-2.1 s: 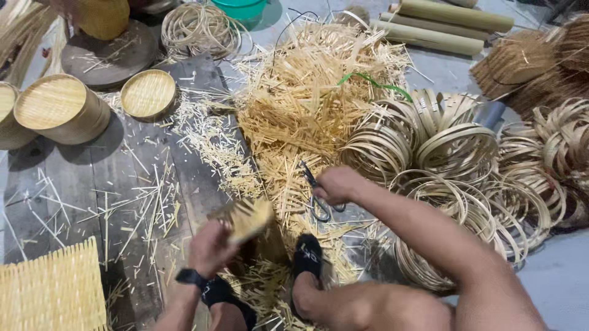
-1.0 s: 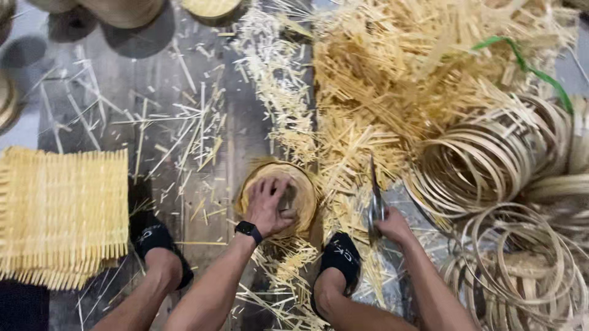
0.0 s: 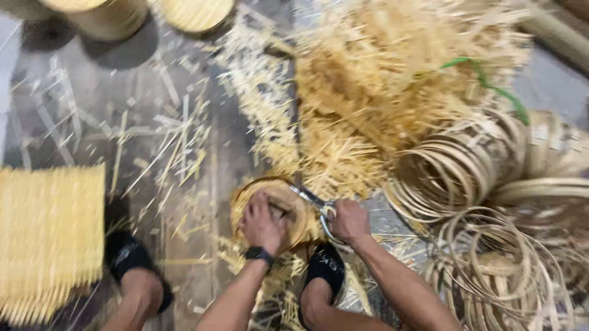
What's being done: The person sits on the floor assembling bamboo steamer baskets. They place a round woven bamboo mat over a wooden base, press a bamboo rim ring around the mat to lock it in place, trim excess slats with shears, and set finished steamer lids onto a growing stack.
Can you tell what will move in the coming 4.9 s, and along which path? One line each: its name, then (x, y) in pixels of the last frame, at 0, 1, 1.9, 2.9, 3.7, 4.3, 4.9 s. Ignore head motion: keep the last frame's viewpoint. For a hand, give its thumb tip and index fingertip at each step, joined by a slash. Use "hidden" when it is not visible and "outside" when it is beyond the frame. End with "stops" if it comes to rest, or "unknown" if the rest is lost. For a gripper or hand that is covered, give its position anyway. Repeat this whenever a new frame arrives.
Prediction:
black metal shears: (320, 206) (309, 199) (318, 192) (310, 199) (310, 195) (317, 192) (304, 188)
round wooden mold with handle: (274, 213) (270, 224) (269, 208) (267, 222) (270, 220) (262, 210) (268, 213)
left hand: (285, 222)/(261, 191) (267, 231)/(285, 200) (277, 237)/(283, 202) (266, 248)/(283, 225) (279, 243)/(277, 196) (286, 223)/(260, 181) (281, 239)/(288, 202)
right hand: (329, 219)/(341, 209) (326, 207)/(331, 192) (324, 202)/(335, 188) (318, 209)/(330, 192) (320, 203)/(328, 184) stops

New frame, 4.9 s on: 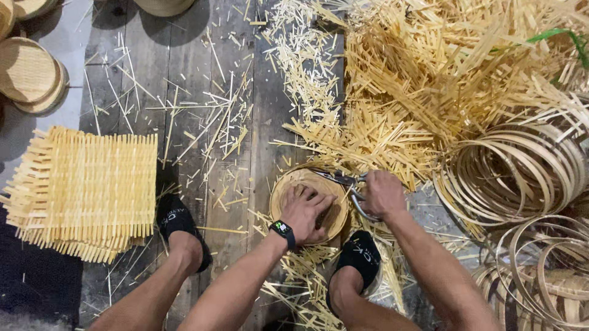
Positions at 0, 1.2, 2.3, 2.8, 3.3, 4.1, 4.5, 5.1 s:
black metal shears: (349, 182) (390, 178) (405, 200) stops
round wooden mold with handle: (309, 204) (306, 210) (299, 221) (299, 219) (301, 211) (306, 200) (325, 202) (326, 198)
round woven bamboo lid: (309, 205) (305, 210) (301, 225) (301, 223) (303, 217) (298, 198) (322, 196) (321, 192)
left hand: (320, 232)/(331, 195) (325, 203)/(326, 195) (279, 194)/(271, 192) (274, 198)/(267, 197) (281, 222)/(284, 221) (277, 215)/(277, 196) (301, 196)/(302, 187) (296, 190)/(301, 179)
right hand: (366, 195)/(376, 182) (386, 197)/(413, 182) (331, 214)/(334, 220) (332, 211)/(333, 217) (328, 220)/(330, 224) (318, 214)/(340, 190) (319, 211)/(337, 194) (323, 206)/(338, 191)

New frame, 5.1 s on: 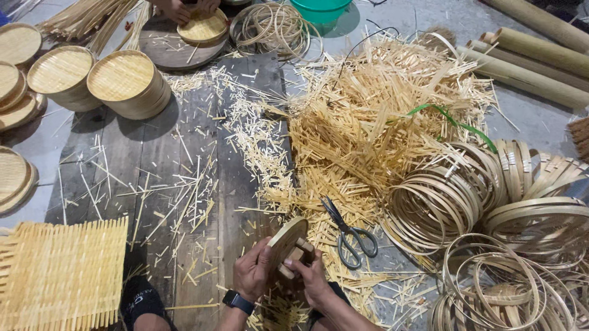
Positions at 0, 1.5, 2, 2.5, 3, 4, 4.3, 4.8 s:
round wooden mold with handle: (292, 250) (396, 278) (483, 322) (459, 328) outside outside outside (323, 258)
round woven bamboo lid: (285, 244) (200, 88) stops
left hand: (262, 246)/(267, 236) (156, 275)/(155, 259) outside (268, 226)/(260, 204) outside/(211, 309) (267, 252)/(254, 217) (278, 268)/(266, 225) (150, 294)/(99, 271)
right hand: (289, 258)/(302, 243) (409, 274)/(407, 250) (443, 296)/(437, 271) (451, 300)/(452, 277) (449, 325)/(445, 301) (479, 329)/(471, 306) outside/(493, 319) (331, 249)/(332, 226)

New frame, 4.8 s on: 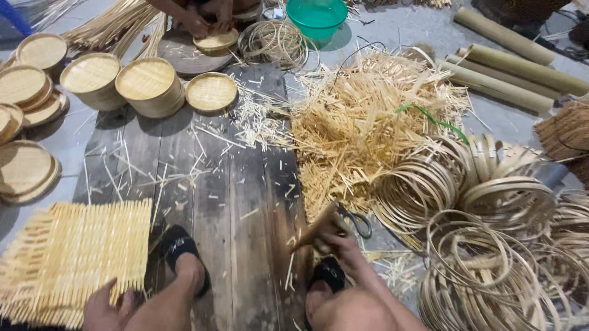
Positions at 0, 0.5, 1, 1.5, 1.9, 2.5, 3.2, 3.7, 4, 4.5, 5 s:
round wooden mold with handle: (318, 229) (296, 236) (255, 232) hidden hidden hidden hidden hidden hidden hidden hidden
square woven bamboo mat: (90, 253) (92, 246) (70, 184) (263, 234) (260, 239) (260, 248) (261, 242) (269, 227) stops
thin bamboo rim ring: hidden hidden hidden hidden hidden hidden (400, 203) (337, 259) (317, 270) (300, 250) (283, 227)
left hand: (160, 277)/(114, 255) (180, 267)/(164, 239) (209, 269)/(227, 240) (259, 294)/(265, 265) (232, 249)/(230, 248) (228, 258)/(227, 260) (229, 214)/(219, 203) (287, 202)/(294, 214) (259, 195)/(267, 231) (260, 194)/(270, 217) (236, 191)/(231, 212)
right hand: (325, 234)/(325, 215) (334, 232)/(321, 229) (305, 238)/(306, 234) (291, 234)/(293, 231) (289, 240)/(294, 236) (296, 241)/(306, 242) (400, 184)/(400, 186) (312, 209)/(315, 200) (277, 235)/(278, 228) (281, 204)/(289, 191) (326, 182)/(312, 193)

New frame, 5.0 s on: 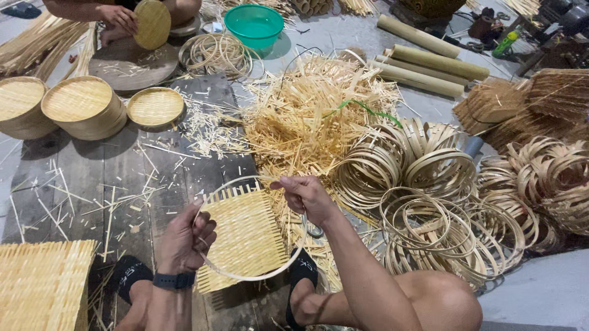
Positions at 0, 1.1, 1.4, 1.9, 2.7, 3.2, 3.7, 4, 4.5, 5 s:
thin bamboo rim ring: (250, 228) (240, 234) (237, 224) (236, 230) (241, 240) (243, 240) (244, 241) (246, 247) (252, 241) (252, 242)
left hand: (196, 201)/(194, 223) (187, 209)/(188, 228) (182, 210)/(191, 223) (187, 220)/(191, 227) (204, 245)/(200, 244) (210, 249)/(204, 244) (211, 248)/(205, 246) (213, 249)/(207, 246) (233, 214)/(235, 215) (235, 212)/(237, 214)
right hand: (285, 177)/(274, 190) (276, 185)/(276, 204) (278, 185)/(271, 196) (272, 213)/(272, 208) (267, 220)/(268, 214) (264, 216)/(267, 212) (265, 216)/(268, 213) (267, 218)/(269, 215) (237, 290)/(233, 261) (239, 289)/(231, 266)

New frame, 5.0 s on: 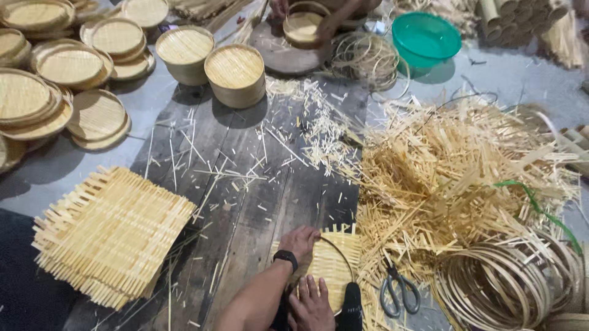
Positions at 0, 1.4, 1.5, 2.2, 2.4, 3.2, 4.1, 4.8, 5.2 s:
black metal shears: (396, 282) (396, 282) (396, 282) (396, 282) (396, 282) (396, 282) (380, 267) (389, 311) (361, 302)
round wooden mold with handle: hidden hidden hidden hidden hidden hidden (295, 263) (308, 278) (304, 274)
square woven bamboo mat: (324, 268) (312, 269) (309, 268) (303, 273) (299, 269) (312, 271) (302, 268) (313, 273) (309, 270)
thin bamboo rim ring: (320, 273) (311, 267) (308, 266) hidden hidden hidden hidden hidden hidden
left hand: (317, 234)/(317, 234) (317, 231)/(310, 236) (316, 229)/(309, 236) (295, 227)/(292, 217) (282, 246)/(281, 247) (298, 230)/(285, 214) (310, 289)/(298, 247) (320, 293)/(324, 256) (316, 296)/(307, 254)
right hand: (287, 312)/(290, 285) (328, 236)/(325, 246) (331, 237)/(334, 246) (303, 236)/(303, 237) (291, 237)/(299, 238) (319, 224)/(325, 224) (367, 283)/(384, 274) (376, 315)/(376, 329) (344, 304)/(346, 315)

